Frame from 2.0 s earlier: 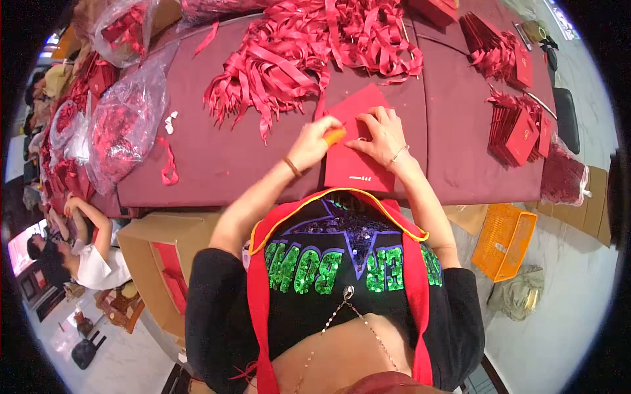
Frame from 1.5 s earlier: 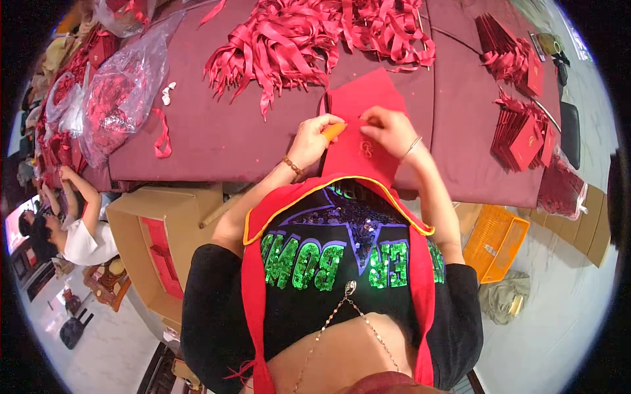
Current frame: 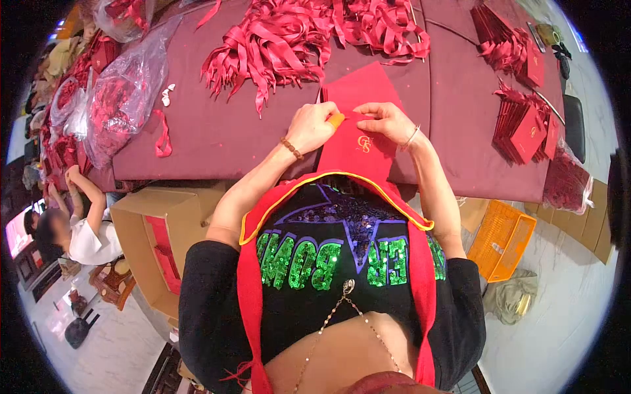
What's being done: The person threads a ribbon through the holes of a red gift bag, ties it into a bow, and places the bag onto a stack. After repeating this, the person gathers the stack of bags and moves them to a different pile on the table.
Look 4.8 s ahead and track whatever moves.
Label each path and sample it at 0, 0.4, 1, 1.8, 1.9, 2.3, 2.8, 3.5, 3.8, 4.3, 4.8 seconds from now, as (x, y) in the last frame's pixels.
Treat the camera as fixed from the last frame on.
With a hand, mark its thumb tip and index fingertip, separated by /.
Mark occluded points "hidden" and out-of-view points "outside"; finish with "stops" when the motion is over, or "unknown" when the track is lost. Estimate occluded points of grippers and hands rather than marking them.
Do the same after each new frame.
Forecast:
red satin ribbon: (319, 95) (319, 97) (320, 97) (321, 98) (322, 98) (322, 99) (320, 99) (319, 100) (330, 139) (322, 144) (319, 114)
left hand: (341, 117)/(336, 117) (344, 120)/(338, 119) (346, 117)/(342, 115) (342, 130)/(345, 123) (342, 133)/(346, 126) (343, 133)/(342, 129) (341, 132)/(341, 127) (347, 129)/(344, 124) (344, 111)/(341, 105) (345, 127)/(340, 126) (317, 76)/(305, 76)
right hand: (359, 126)/(351, 116) (359, 124)/(350, 115) (358, 126)/(351, 118) (359, 126)/(351, 116) (358, 126)/(351, 116) (359, 128)/(350, 119) (358, 128)/(351, 118) (356, 130)/(351, 117) (355, 131)/(354, 119) (354, 139)/(355, 127) (356, 131)/(352, 116)

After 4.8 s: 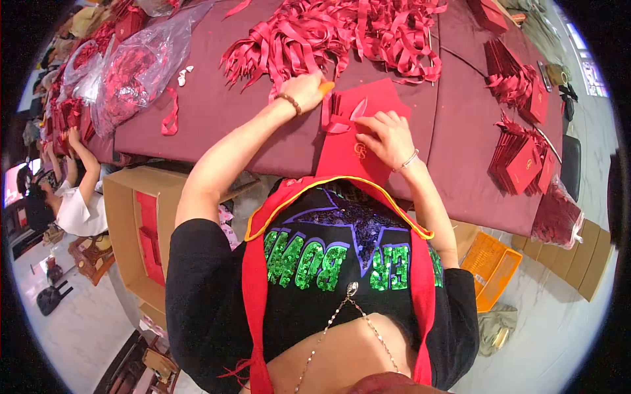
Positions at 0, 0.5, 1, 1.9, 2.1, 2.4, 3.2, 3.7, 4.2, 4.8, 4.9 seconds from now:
red gift bag with gold logo: (355, 158) (356, 157) (357, 158) (345, 156) (346, 156) (345, 156) (347, 156) (348, 157) (337, 159) stops
red satin ribbon: (328, 118) (326, 117) (344, 100) (316, 117) (318, 116) (317, 117) (318, 122) (319, 120) (313, 141) stops
left hand: (332, 82)/(320, 80) (335, 84)/(329, 81) (353, 119)/(350, 117) (349, 131)/(352, 123) (351, 134)/(353, 126) (354, 134)/(353, 128) (364, 134)/(360, 131) (365, 140)/(366, 134) (361, 131)/(356, 131) (367, 110)/(363, 116) (366, 106)/(363, 110)
right hand: (362, 138)/(360, 123) (368, 139)/(370, 125) (385, 148)/(389, 135) (376, 134)/(375, 134) (375, 136)/(373, 135) (374, 136)/(373, 133) (374, 141)/(372, 134) (374, 143)/(373, 137) (365, 143)/(368, 132) (362, 145)/(367, 136) (361, 145)/(365, 137)

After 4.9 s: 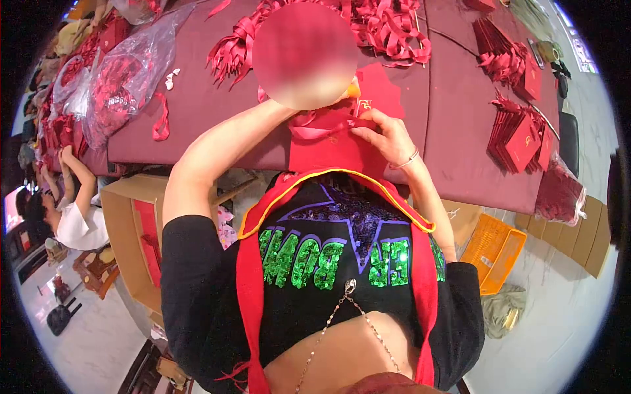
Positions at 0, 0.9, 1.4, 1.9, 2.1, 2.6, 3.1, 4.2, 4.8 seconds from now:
red gift bag with gold logo: (329, 146) (382, 135) (357, 132) (347, 140) stops
red satin ribbon: (308, 132) (456, 97) (397, 86) hidden hidden hidden hidden hidden hidden
red satin ribbon: hidden hidden hidden (329, 75) (308, 80) (238, 112) (258, 109) (274, 103) (274, 106)
left hand: (357, 91)/(355, 96) (362, 86)/(369, 79) (335, 112)/(330, 95) (323, 73)/(328, 67) (294, 91)/(295, 87) (299, 107)/(297, 96) (313, 105)/(313, 96) (334, 116)/(332, 112) (333, 112)/(329, 110)
right hand: (355, 131)/(359, 122) (403, 116)/(397, 99) (383, 112)/(385, 99) (361, 120)/(369, 107) (362, 120)/(372, 109) (362, 114)/(366, 105) (355, 115)/(359, 108) (354, 117)/(353, 106) (353, 119)/(348, 109)

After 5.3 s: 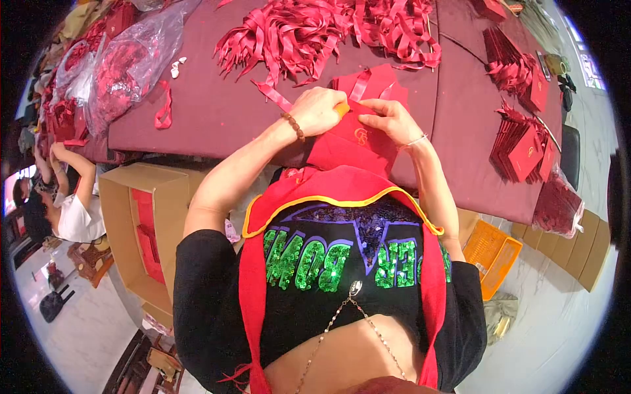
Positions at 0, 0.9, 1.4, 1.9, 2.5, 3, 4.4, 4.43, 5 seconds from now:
red satin ribbon: (280, 100) (284, 100) (284, 99) (285, 99) (288, 103) (288, 103) (290, 105) stops
left hand: (343, 107)/(341, 108) (345, 114)/(346, 108) (347, 116)/(346, 112) (343, 120)/(343, 117) (346, 125)/(348, 120) (349, 117)/(348, 112) (350, 124)/(352, 119) stops

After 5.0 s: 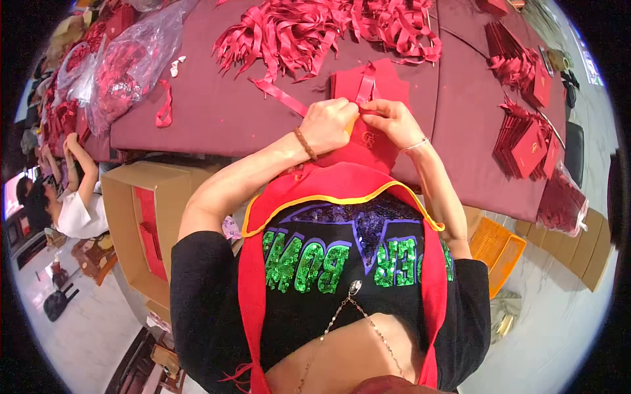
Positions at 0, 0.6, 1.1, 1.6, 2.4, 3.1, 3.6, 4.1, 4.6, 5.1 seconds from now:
red satin ribbon: (290, 101) (291, 106) (287, 106) (302, 117) (336, 116) (308, 132) (316, 95) (323, 110) (327, 108) (318, 116)
left hand: (350, 120)/(351, 114) (351, 119)/(353, 113) (356, 114)/(353, 104) (351, 108)/(344, 111) (344, 103)/(343, 99) (269, 157)/(282, 128) (296, 90)/(302, 75) (373, 125)/(367, 122) (376, 128)/(365, 125) (375, 124)/(365, 128)
right hand: (365, 120)/(360, 109) (367, 118)/(361, 108) (364, 118)/(360, 108) (362, 127)/(366, 109) (388, 126)/(398, 111) (394, 125)/(402, 116) (388, 121)/(387, 116) (393, 119)/(388, 117) (389, 127)/(389, 118) (387, 127)/(388, 117)

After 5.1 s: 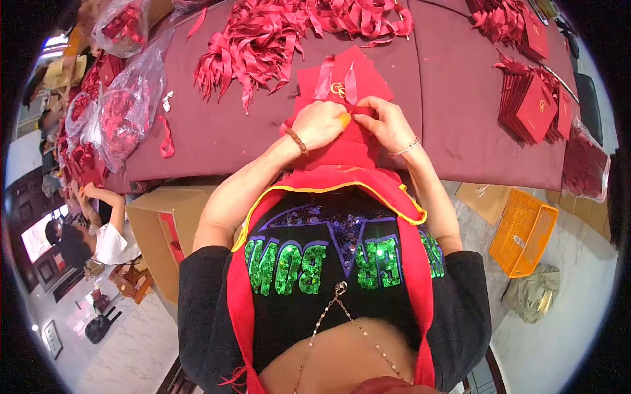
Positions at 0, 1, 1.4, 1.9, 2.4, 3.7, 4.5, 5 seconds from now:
red gift bag with gold logo: (335, 143) (331, 144) (321, 145) (318, 140) (321, 139) (379, 97) (442, 104) (442, 104)
red satin ribbon: (288, 123) (278, 125) (293, 138) (296, 141) (295, 141) (379, 56) (428, 55) (428, 55)
red satin ribbon: hidden hidden hidden hidden hidden hidden (282, 67) (268, 88)
left hand: (345, 117)/(339, 123) (343, 121)/(342, 105) (336, 106)/(335, 108) (328, 78)/(328, 81) (335, 78)/(337, 84) (350, 79)/(340, 54) (282, 85)/(278, 78) (238, 135)/(236, 133)
right hand: (358, 118)/(359, 107) (354, 123)/(353, 108) (349, 126)/(347, 112) (347, 123)/(346, 108) (348, 122)/(346, 107) (414, 94)/(408, 77) (343, 108)/(346, 91) (334, 120)/(334, 99)

